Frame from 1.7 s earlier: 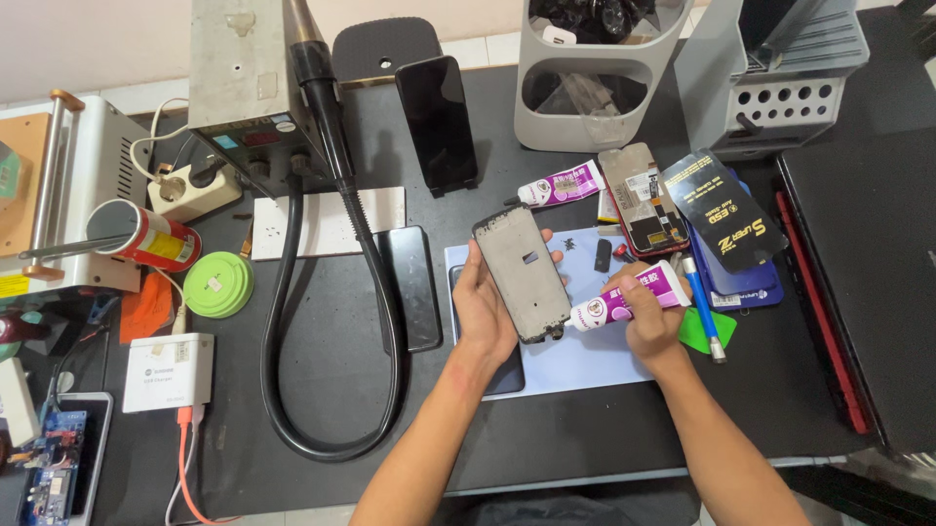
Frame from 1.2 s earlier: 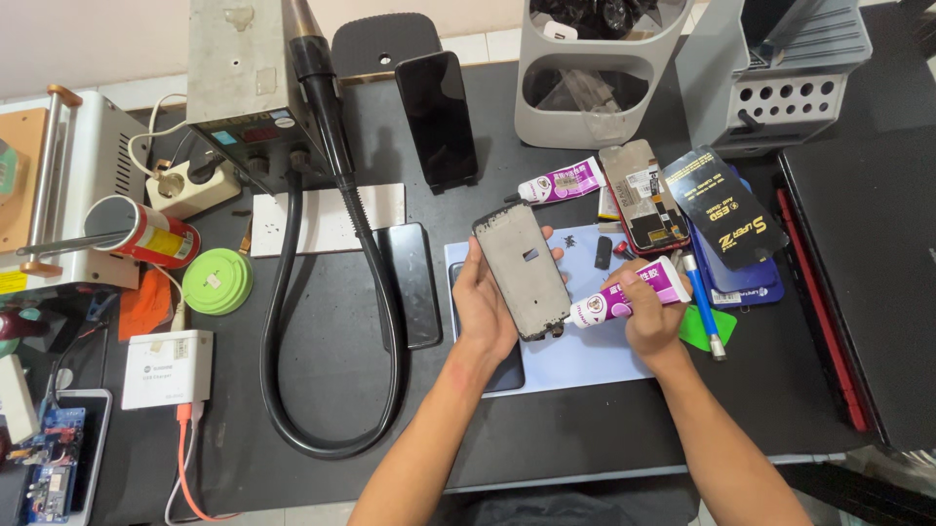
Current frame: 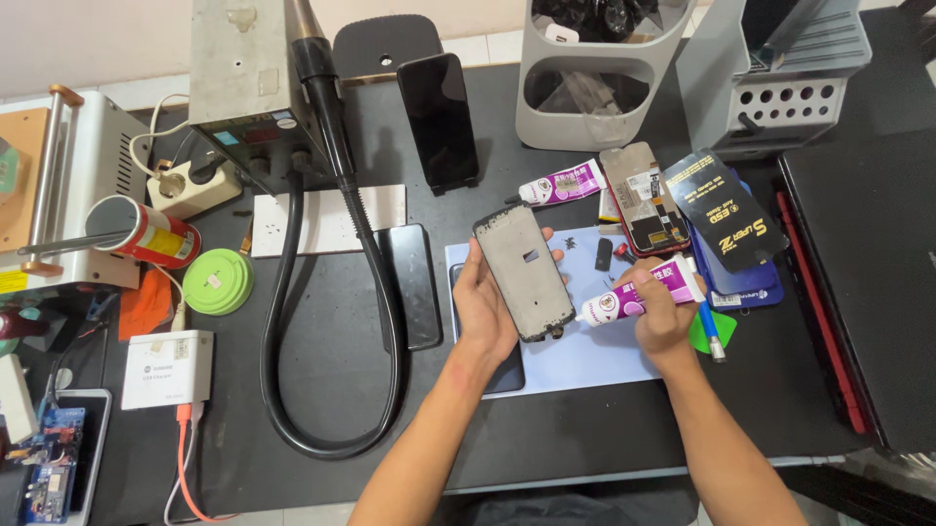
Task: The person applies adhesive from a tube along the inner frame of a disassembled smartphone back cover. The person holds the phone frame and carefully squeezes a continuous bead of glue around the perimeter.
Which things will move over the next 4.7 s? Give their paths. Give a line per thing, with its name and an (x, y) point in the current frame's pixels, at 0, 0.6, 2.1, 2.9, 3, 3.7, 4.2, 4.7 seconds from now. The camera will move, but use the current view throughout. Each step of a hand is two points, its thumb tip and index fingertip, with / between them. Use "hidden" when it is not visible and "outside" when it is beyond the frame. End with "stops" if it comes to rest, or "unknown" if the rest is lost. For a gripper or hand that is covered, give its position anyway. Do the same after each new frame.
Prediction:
gray smartphone frame: (524, 272) (522, 272) (516, 269) (507, 267) (508, 267) (506, 268) (462, 248) (473, 250)
purple and white glue tube: (642, 292) (647, 289) (666, 276) (597, 323) (594, 326) (586, 330) (600, 303) (683, 281)
small phone circuit board: (553, 330) (553, 330) (553, 330) (553, 330) (553, 330) (541, 340) (549, 293) (629, 265)
left hand: (471, 238)/(530, 221) (469, 238)/(529, 220) (462, 237)/(521, 217) (450, 238)/(509, 216) (451, 237)/(511, 218) (450, 238)/(509, 217) (402, 231)/(450, 195) (415, 228)/(466, 198)
right hand: (643, 273)/(623, 290) (648, 269)/(626, 285) (683, 256)/(656, 261) (560, 313)/(552, 304) (554, 320)/(552, 319) (541, 329)/(556, 337) (562, 289)/(566, 291) (644, 261)/(647, 265)

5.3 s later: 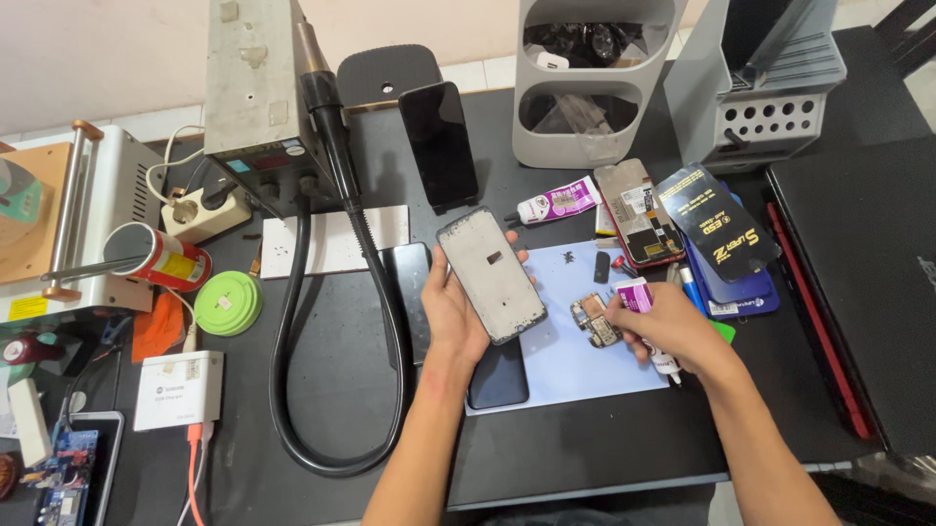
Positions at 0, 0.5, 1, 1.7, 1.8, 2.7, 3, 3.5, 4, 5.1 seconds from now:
gray smartphone frame: (491, 275) (472, 272) (478, 273) (521, 295) (526, 301) (548, 326) (552, 334) (552, 297) (537, 247) (486, 264)
purple and white glue tube: (646, 324) (664, 314) (595, 252) (640, 222) (655, 219) (639, 279) (629, 283) (635, 269) (623, 270) (606, 294)
small phone circuit board: (595, 320) (615, 309) stops
left hand: (435, 246)/(492, 224) (417, 242)/(473, 221) (424, 242)/(482, 223) (477, 253)/(537, 248) (486, 261)/(544, 255) (536, 274)/(585, 289) (545, 280)/(591, 296) (495, 254)/(555, 268) (497, 283)/(537, 253) (416, 248)/(487, 221)
right hand: (607, 312)/(610, 322) (624, 304)/(640, 315) (580, 266)/(581, 246) (652, 152)/(633, 182) (686, 172)/(652, 191) (594, 287)/(578, 252) (585, 302)/(566, 257) (589, 276)/(581, 241) (585, 253)/(594, 217) (566, 270)/(553, 263)

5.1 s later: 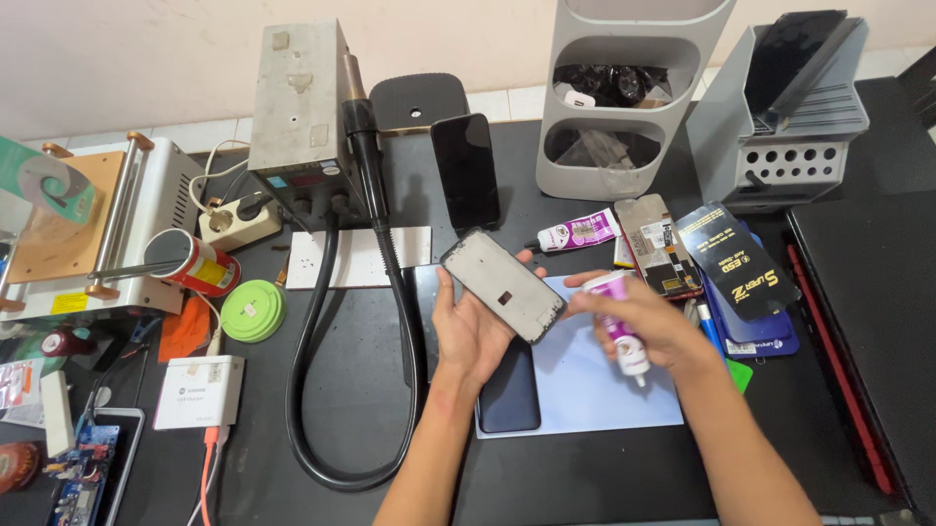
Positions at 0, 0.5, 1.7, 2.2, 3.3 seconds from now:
gray smartphone frame: (502, 286) (547, 326) stops
purple and white glue tube: (620, 324) (663, 269) (632, 257) (642, 271) (629, 307)
left hand: (435, 267)/(506, 245) (496, 277)/(566, 283) (505, 279)/(570, 290) stops
right hand: (581, 298)/(569, 289) (703, 241)/(668, 247) (673, 250)/(636, 264) (681, 260)/(648, 271) (626, 304)/(626, 283)

